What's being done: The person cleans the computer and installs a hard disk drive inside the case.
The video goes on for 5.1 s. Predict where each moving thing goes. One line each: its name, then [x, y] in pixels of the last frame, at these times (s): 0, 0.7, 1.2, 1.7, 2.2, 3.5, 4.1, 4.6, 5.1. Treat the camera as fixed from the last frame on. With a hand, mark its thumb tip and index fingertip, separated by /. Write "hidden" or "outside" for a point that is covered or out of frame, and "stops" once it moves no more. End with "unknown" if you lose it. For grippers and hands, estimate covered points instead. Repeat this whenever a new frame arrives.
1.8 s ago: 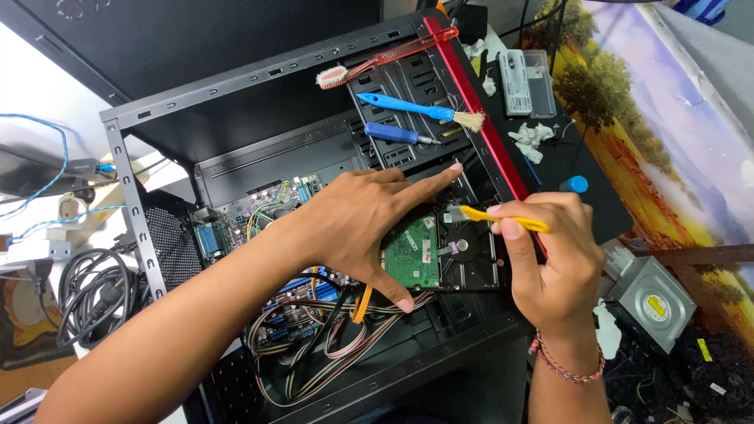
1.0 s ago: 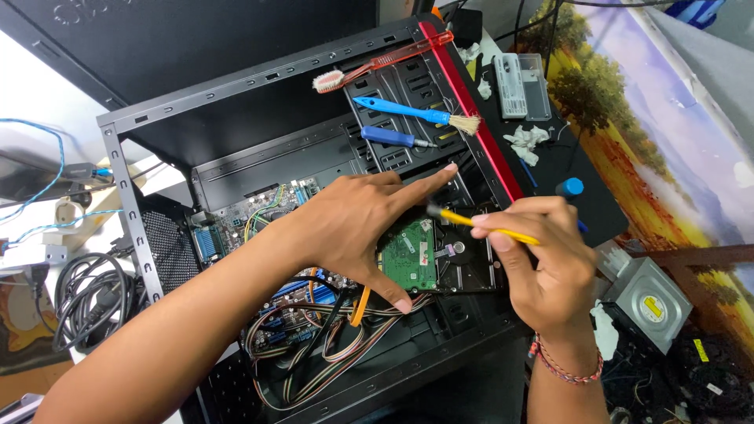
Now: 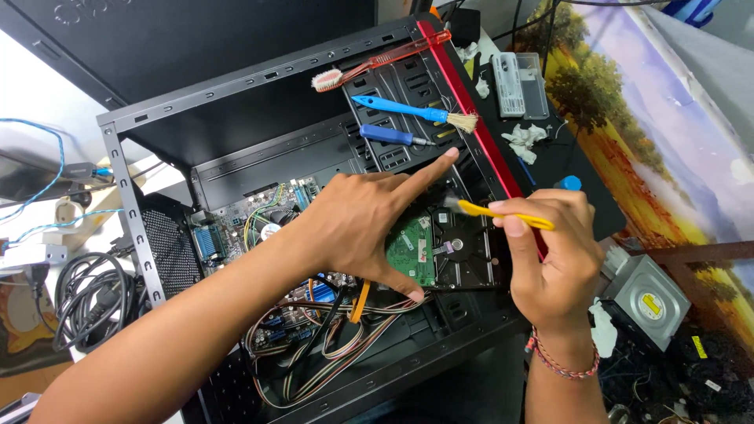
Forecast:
yellow-handled brush: [497, 213] [540, 198] [498, 201] [497, 206] [484, 220] [496, 214] [505, 206] [513, 215] [505, 222]
hard disk drive with green circuit board: [436, 247] [427, 248] [421, 243] [419, 244] [420, 245] [424, 242] [424, 244] stops
left hand: [419, 310]/[443, 144] [411, 298]/[454, 156] [406, 292]/[443, 144] [409, 300]/[446, 143] [410, 301]/[446, 144] [412, 299]/[447, 148] [420, 306]/[451, 149] [398, 311]/[449, 162] [397, 314]/[452, 166]
right hand: [508, 208]/[498, 204] [562, 204]/[548, 192] [518, 190]/[497, 193] [516, 199]/[502, 193] [500, 219]/[485, 211] [512, 211]/[498, 204] [520, 201]/[506, 195] [529, 209]/[515, 203] [518, 214]/[508, 213]

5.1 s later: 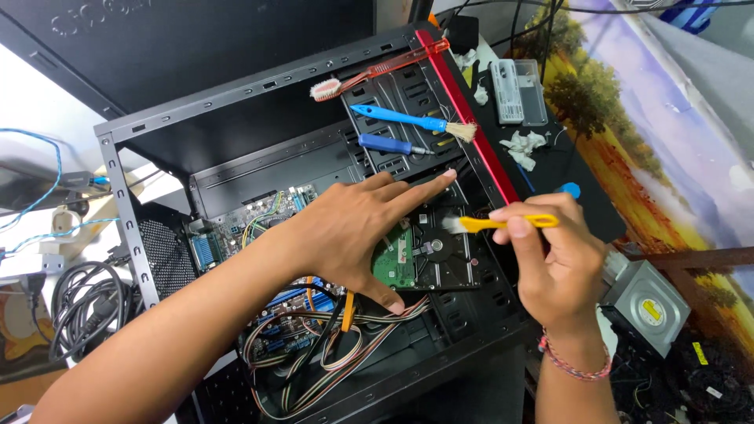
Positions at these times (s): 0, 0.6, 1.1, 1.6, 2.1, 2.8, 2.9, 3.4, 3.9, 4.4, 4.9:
yellow-handled brush: [500, 223] [505, 211] [506, 218] [511, 221] [503, 230] [501, 226] [517, 219] [500, 216] [500, 226] [503, 213] [508, 215]
hard disk drive with green circuit board: [419, 250] [419, 246] [417, 244] [417, 245] [417, 245] [414, 238] [411, 237] [411, 231] stops
left hand: [392, 316]/[445, 166] [394, 315]/[444, 162] [393, 316]/[443, 160] [393, 318]/[441, 160] [392, 319]/[443, 160] [410, 290]/[444, 158] [410, 286]/[441, 153] [415, 279]/[429, 141] [418, 283]/[431, 143] [423, 294]/[440, 148] [423, 295]/[435, 153]
right hand: [512, 214]/[502, 213] [514, 204]/[507, 202] [520, 205]/[509, 206] [527, 202]/[518, 208] [508, 217]/[506, 222] [516, 209]/[504, 211] [532, 204]/[521, 205] [514, 207]/[502, 203] [505, 214]/[501, 218] [511, 203]/[505, 210] [523, 206]/[511, 204]

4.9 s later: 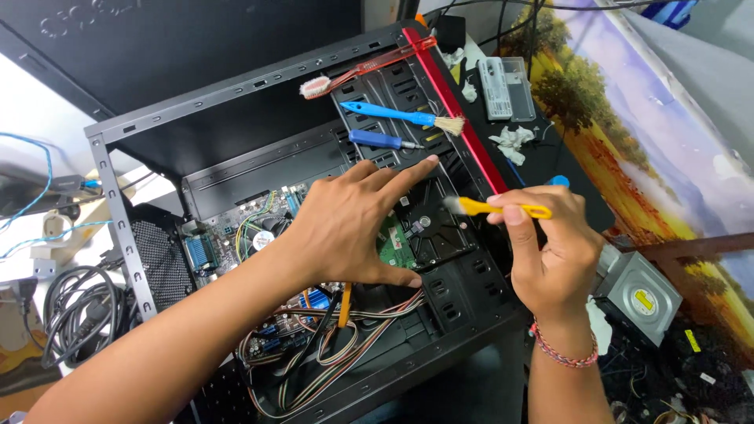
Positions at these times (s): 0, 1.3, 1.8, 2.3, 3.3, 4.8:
yellow-handled brush: [497, 208] [490, 226] [498, 229] [491, 227] [487, 230] [502, 222]
left hand: [418, 291]/[426, 152] [415, 293]/[429, 154] [412, 291]/[435, 152] [413, 289]/[433, 153] [408, 294]/[442, 160] [409, 277]/[435, 150]
right hand: [510, 200]/[499, 198] [495, 214]/[487, 216] [507, 216]/[494, 217] [494, 212]/[488, 216] [502, 212]/[485, 216] [509, 203]/[501, 203]

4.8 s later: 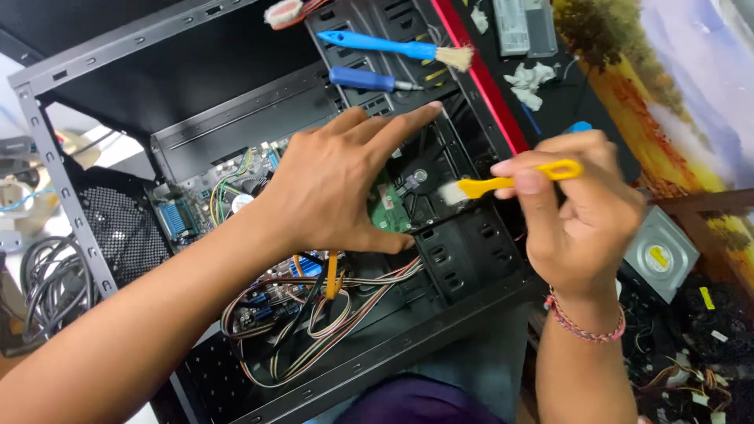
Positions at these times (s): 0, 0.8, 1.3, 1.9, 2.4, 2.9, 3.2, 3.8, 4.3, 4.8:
yellow-handled brush: [510, 181] [495, 194] [497, 200] [505, 201] [494, 192] [478, 207] [472, 207] [486, 200] [469, 220] [480, 215]
left hand: [402, 244]/[431, 94] [399, 249]/[425, 102] [400, 251]/[423, 104] [400, 251]/[423, 105] [361, 285]/[431, 112] [349, 280]/[438, 112] stops
right hand: [521, 158]/[510, 159] [505, 179]/[492, 179] [514, 181]/[492, 187] [520, 182]/[500, 187] [517, 177]/[494, 178] [492, 200]/[476, 196] [485, 197]/[472, 196] [505, 193]/[484, 184] [482, 208]/[467, 207] [495, 201]/[476, 205]

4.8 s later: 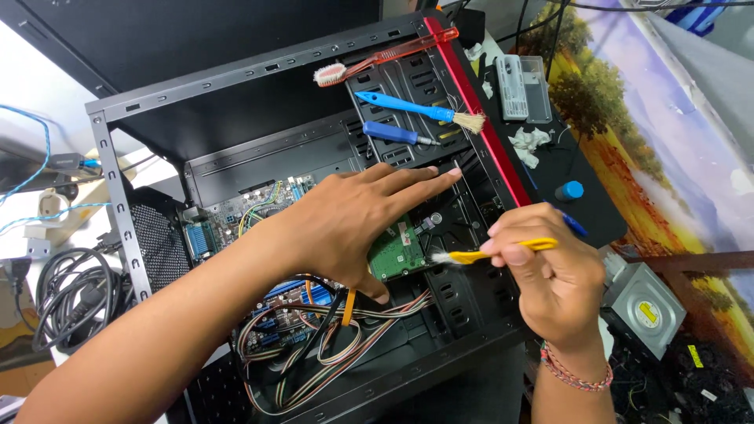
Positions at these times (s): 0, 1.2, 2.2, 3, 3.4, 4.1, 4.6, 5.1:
yellow-handled brush: [494, 252] [483, 241] [468, 215] [460, 154] [447, 165] [471, 166] [479, 164] [471, 171]
left hand: [366, 300]/[460, 166] [365, 299]/[450, 145] [362, 285]/[372, 187] [369, 295]/[378, 174] [374, 298]/[363, 187] [374, 306]/[386, 177] [372, 303]/[396, 168] [372, 302]/[402, 159]
right hand: [508, 240]/[490, 244] [498, 236]/[485, 231] [482, 223]/[474, 205] [473, 141]/[461, 143] [455, 162]/[448, 157] [483, 154]/[472, 155] [488, 152]/[479, 156] [479, 162]/[471, 161]

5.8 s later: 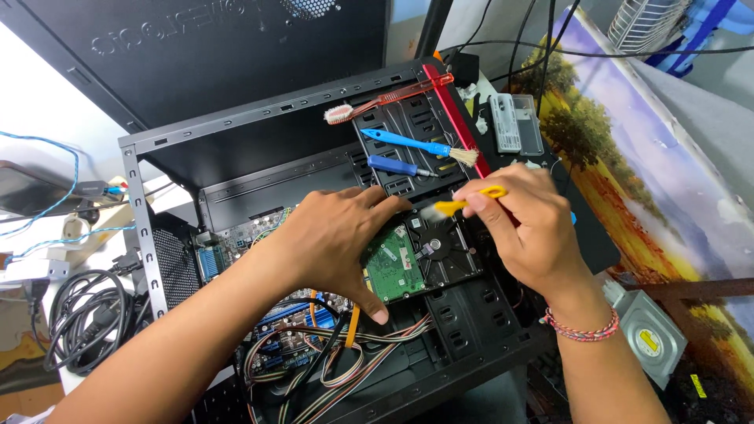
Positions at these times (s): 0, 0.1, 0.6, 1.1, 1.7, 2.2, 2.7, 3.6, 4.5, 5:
yellow-handled brush: [465, 201] [475, 195] [483, 196] [487, 198] [498, 190] [499, 200] [500, 203] [490, 209] [492, 228] [482, 240]
right hand: [471, 194]/[463, 197] [481, 187]/[472, 185] [496, 181]/[482, 187] [495, 180]/[484, 190] [508, 171]/[497, 179] [507, 178]/[497, 188] [509, 179]/[497, 190] [495, 187]/[490, 196] [495, 209]/[493, 217] [486, 227]/[482, 237]

